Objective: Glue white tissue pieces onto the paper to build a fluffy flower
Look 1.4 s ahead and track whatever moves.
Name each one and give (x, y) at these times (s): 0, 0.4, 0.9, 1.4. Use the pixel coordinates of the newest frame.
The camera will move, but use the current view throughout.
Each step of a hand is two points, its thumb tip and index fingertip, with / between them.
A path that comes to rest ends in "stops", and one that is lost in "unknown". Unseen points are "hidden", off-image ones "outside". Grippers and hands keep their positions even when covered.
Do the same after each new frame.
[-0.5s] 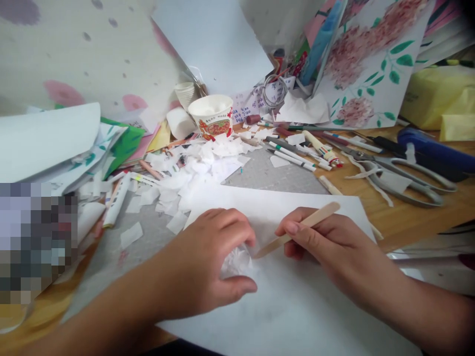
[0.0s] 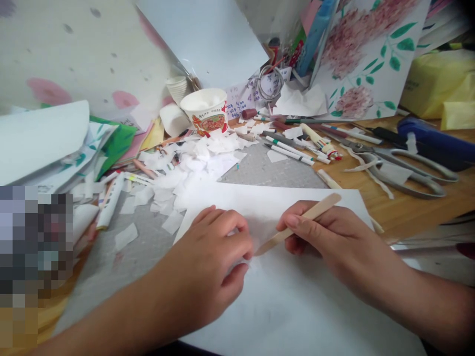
wooden craft stick: (298, 224) (297, 230) (295, 229) (287, 243)
left hand: (237, 263)/(247, 267) (239, 255)/(244, 266) (235, 249)/(238, 262) (230, 251)/(235, 262)
right hand: (283, 215)/(283, 241) (282, 221)/(287, 252) (279, 220)/(280, 251) (265, 244)/(267, 269)

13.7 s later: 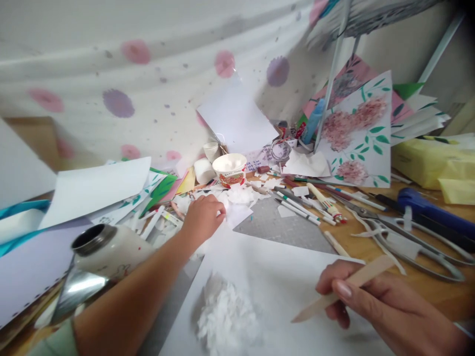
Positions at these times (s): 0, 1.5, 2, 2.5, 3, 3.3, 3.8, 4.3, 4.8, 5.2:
wooden craft stick: (343, 289) (326, 288) outside outside (264, 319) (303, 268) outside (288, 349) (281, 341) (292, 342)
small white tissue piece: (223, 212) (244, 269) (240, 266) stops
left hand: (227, 212)/(222, 212) (239, 266)/(235, 273) (237, 262)/(233, 272) stops
right hand: (327, 276)/(319, 294) (300, 282)/(307, 312) (281, 344)/(266, 332) (286, 338)/(268, 322) (275, 299)/(270, 303) (299, 265)/(294, 272) (276, 321)/(284, 340) (275, 311)/(281, 338) (273, 312)/(273, 331) (262, 315)/(266, 325)

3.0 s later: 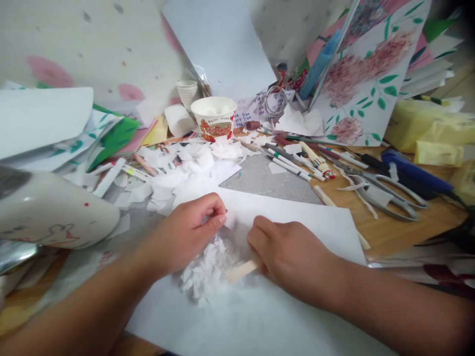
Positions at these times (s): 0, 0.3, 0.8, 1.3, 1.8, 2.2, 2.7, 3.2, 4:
wooden craft stick: (251, 266) (296, 217) (288, 303) (278, 288) (270, 282) (282, 281) (259, 271) (266, 276) (257, 258)
right hand: (263, 248)/(258, 252) (291, 215)/(286, 222) (267, 267)/(272, 280) (266, 258)/(270, 279) (263, 259)/(261, 274) (251, 263)/(254, 270) (257, 252)/(259, 262) (271, 259)/(264, 274) (268, 257)/(267, 269)

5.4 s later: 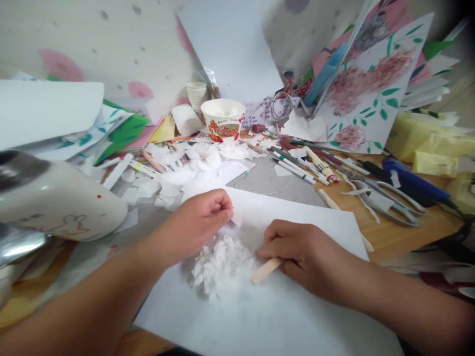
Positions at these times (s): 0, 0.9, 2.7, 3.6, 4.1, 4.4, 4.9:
wooden craft stick: (272, 265) (285, 298) (464, 277) (290, 222) (321, 211) (321, 220) (319, 230)
small white tissue piece: (237, 219) (235, 219) (234, 214) (260, 246) (285, 232) (296, 234) (292, 240)
left hand: (235, 210)/(227, 220) (236, 209)/(229, 219) (235, 208)/(224, 218) (247, 253)/(243, 260) (251, 298)/(259, 268) (232, 287)/(241, 291) (241, 320)/(255, 260)
right hand: (279, 255)/(264, 268) (276, 281)/(261, 272) (451, 273)/(440, 282) (264, 264)/(258, 239) (289, 242)/(305, 241) (297, 242)/(316, 249) (296, 247)/(312, 259)

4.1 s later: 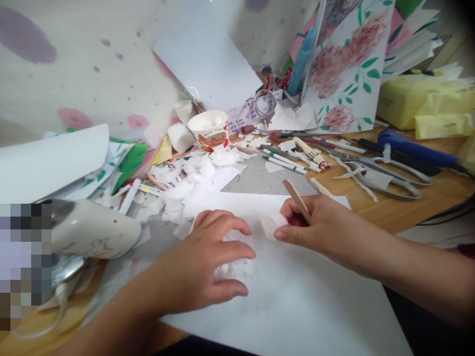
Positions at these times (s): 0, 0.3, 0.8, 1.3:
wooden craft stick: (299, 203) (304, 211) (303, 221) (308, 328)
small white tissue piece: (269, 227) (282, 228) (279, 233) (269, 318)
left hand: (246, 290)/(252, 263) (231, 282)/(239, 285) (240, 309)/(247, 256) (223, 282)/(249, 265)
right hand: (273, 237)/(289, 233) (283, 235)/(302, 239) (282, 240)/(299, 248) (289, 312)/(282, 332)

